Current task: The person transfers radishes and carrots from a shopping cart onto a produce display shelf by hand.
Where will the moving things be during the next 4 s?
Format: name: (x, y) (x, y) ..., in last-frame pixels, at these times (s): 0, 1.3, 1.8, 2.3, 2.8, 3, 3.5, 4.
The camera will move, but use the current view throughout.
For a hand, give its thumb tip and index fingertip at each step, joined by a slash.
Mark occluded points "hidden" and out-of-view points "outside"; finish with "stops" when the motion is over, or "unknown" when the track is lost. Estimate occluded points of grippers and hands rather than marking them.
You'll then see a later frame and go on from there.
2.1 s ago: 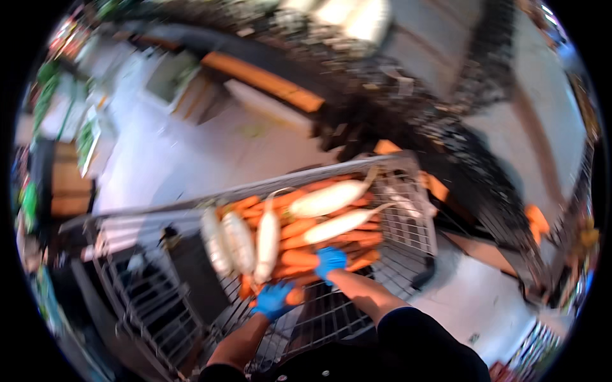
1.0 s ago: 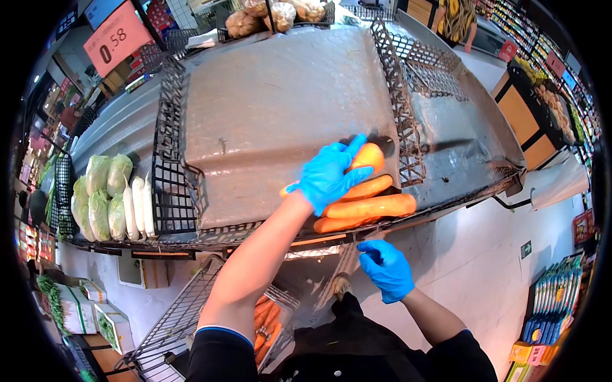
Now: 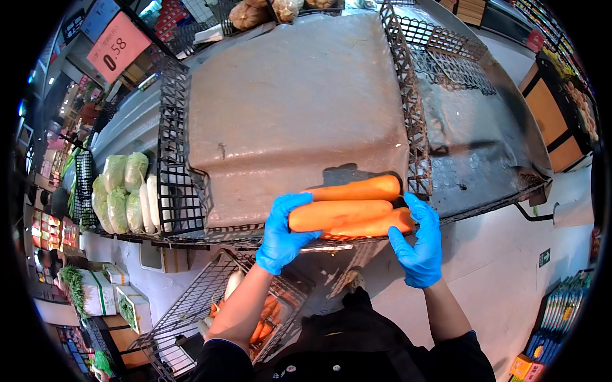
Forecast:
thick orange carrot: (339, 215) hidden hidden hidden hidden hidden (357, 221) (357, 221)
long orange carrot: hidden (215, 338) (241, 346) (241, 346) (241, 346) (241, 346) hidden hidden
pair of large carrots: hidden (262, 325) (276, 319) (269, 325) (216, 314) (202, 304) (260, 296) (361, 296)
long tapered carrot: hidden hidden hidden (278, 348) (287, 335) (284, 336) (255, 330) (237, 268)
left hand: (314, 231)/(305, 200) (221, 345)/(211, 350) (279, 349)/(280, 350) (292, 348)/(289, 343) (280, 344)/(278, 341) (277, 347)/(275, 345) (243, 345)/(251, 342) (219, 285)/(248, 268)
right hand: (391, 231)/(404, 201) (289, 324)/(279, 314) (283, 322)/(279, 315) (276, 331)/(272, 324) (240, 318)/(235, 320) (228, 311)/(220, 301) (289, 319)/(274, 308) (381, 326)/(352, 283)

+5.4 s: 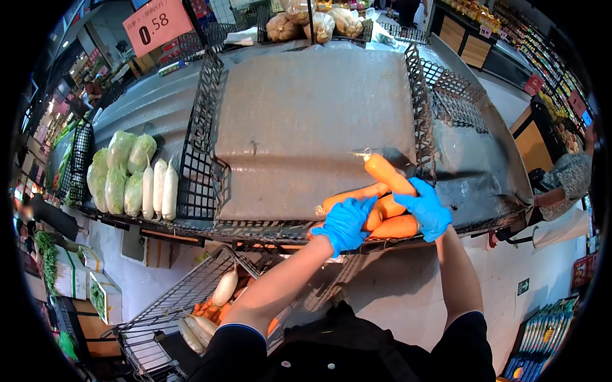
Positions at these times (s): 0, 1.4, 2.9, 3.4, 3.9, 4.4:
pair of large carrots: (390, 181) (367, 184) (367, 184) (367, 184) hidden hidden
large orange carrot: hidden (225, 334) (186, 319) (229, 241) (376, 174) (368, 194)
long pointed carrot: hidden (252, 319) (257, 290) (332, 250) (425, 233) (486, 191)
left hand: (361, 230)/(366, 196) (194, 290)/(200, 287) (170, 326)/(163, 311) (189, 250)/(202, 239) (378, 189)/(378, 144) (282, 213)/(282, 204)
right hand: (391, 199)/(393, 190) (301, 279)/(295, 277) (274, 298)/(267, 281) (351, 274)/(333, 276) (444, 256)/(410, 259) (487, 192)/(511, 160)

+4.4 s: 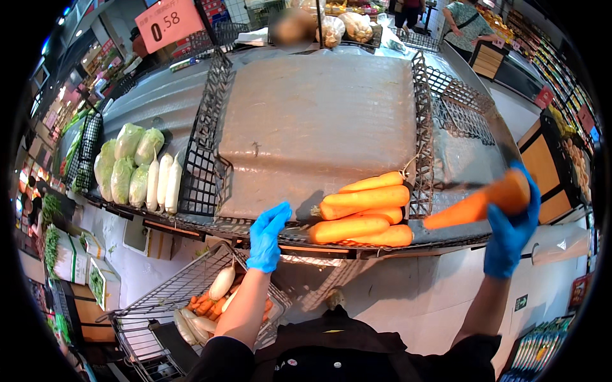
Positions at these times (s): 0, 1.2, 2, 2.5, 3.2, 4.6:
pair of tapered carrots: hidden (233, 309) (221, 310) (225, 289) (245, 283) (382, 264)
carrot with root hairs: hidden hidden (239, 319) (244, 322) (199, 307) (355, 174)
white radish with curled root: hidden (217, 322) (255, 320) stops
left hand: (279, 214)/(280, 204) (217, 318)/(208, 315) (243, 331)/(244, 328) (243, 321)/(243, 319) (190, 299)/(206, 285) (348, 284)/(355, 249)
right hand: (485, 203)/(511, 171) (259, 317)/(258, 311) (233, 315)/(226, 297) (232, 273)/(226, 274) (249, 273)/(244, 261) (413, 256)/(389, 222)

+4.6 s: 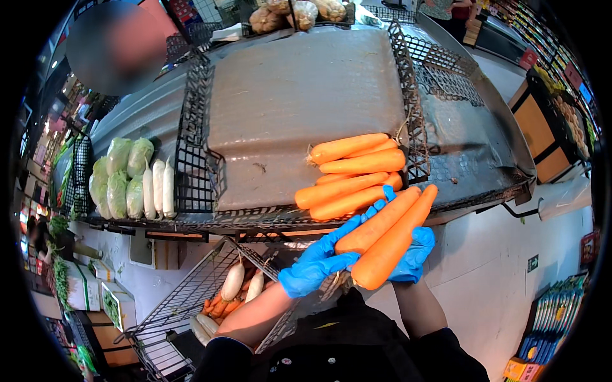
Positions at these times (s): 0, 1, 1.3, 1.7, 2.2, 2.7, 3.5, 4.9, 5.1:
pair of tapered carrots: (387, 234) (250, 229) (245, 236) (239, 238) (251, 251) (224, 286) (188, 319) (290, 308) (265, 304)
carrot with stubby stem: hidden hidden hidden hidden hidden hidden hidden (262, 338) (256, 356)
left hand: (356, 259)/(358, 224) (246, 269)/(239, 236) (243, 276)/(234, 242) (230, 269)/(246, 247) (238, 278)/(246, 253) (218, 303)/(213, 277) (202, 337)/(183, 315) (267, 340)/(266, 343) (248, 359)/(262, 358)
right hand: (418, 222)/(388, 191) (355, 146)/(348, 150) (369, 148)/(364, 168) (360, 169)/(366, 187) (285, 215)/(284, 198) (244, 251)/(241, 250) (211, 294)/(209, 284) (301, 300)/(292, 297) (269, 342)/(249, 339)

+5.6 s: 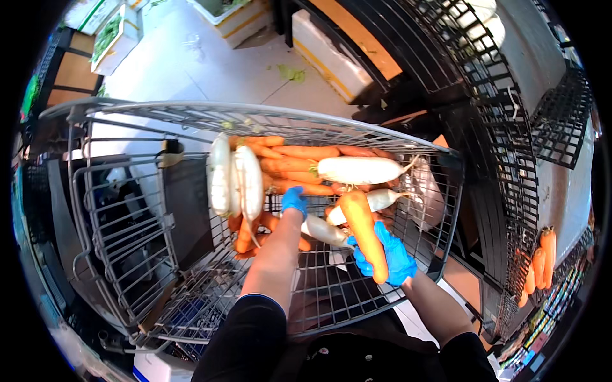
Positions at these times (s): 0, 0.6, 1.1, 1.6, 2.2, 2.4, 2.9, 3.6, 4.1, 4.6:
carrot with stubby stem: (364, 234) (399, 235) (411, 246) (468, 280) (490, 324) (496, 329) (551, 277) (541, 225) (564, 246) (564, 246)
long orange carrot: (301, 188) (302, 188) (295, 189) (415, 260) (553, 256) stops
left hand: (295, 187)/(297, 187) (289, 176)/(287, 177) (279, 179)/(281, 178) (382, 255)/(402, 226) (541, 248)/(538, 240) (534, 218)/(541, 204) (542, 217)/(535, 188) (550, 224)/(541, 216) (450, 157)/(438, 130) (279, 250)/(279, 241)
right hand: (376, 226)/(348, 243) (386, 254)/(378, 233) (407, 242)/(376, 235) (439, 291)/(436, 257) (464, 325)/(472, 303) (474, 328)/(481, 307) (535, 283)/(551, 271) (532, 243)/(539, 226) (532, 278)/(538, 271) (407, 286)/(404, 277)

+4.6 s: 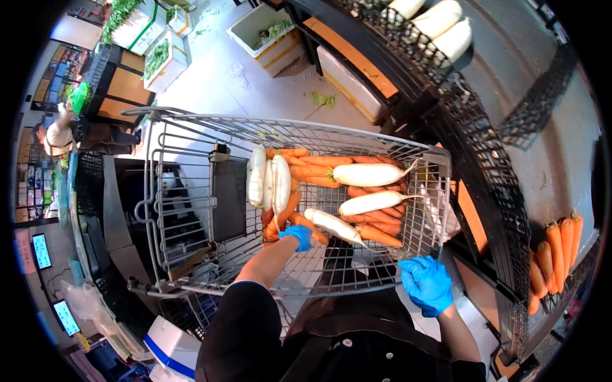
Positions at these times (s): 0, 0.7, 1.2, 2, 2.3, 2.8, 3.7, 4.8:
thick blunt carrot: (308, 228) (317, 232) (344, 204) (362, 224) (395, 227) (452, 252) (500, 321) (545, 253)
plump orange carrot: (284, 212) (284, 212) (291, 210) (289, 221) (308, 208) (389, 222) (562, 248) (559, 251)
left hand: (300, 245)/(302, 239) (313, 232)/(307, 223) (300, 237)/(284, 215) (284, 232)/(284, 233) (288, 207)/(317, 223) (354, 213)/(388, 253) (552, 227)/(568, 235) (511, 216)/(526, 192)
right hand: (402, 275)/(400, 267) (332, 251)/(328, 219) (348, 239)/(349, 214) (374, 256)/(381, 233) (407, 255)/(393, 238) (452, 282)/(439, 258) (480, 336)/(486, 322) (536, 288)/(554, 283)

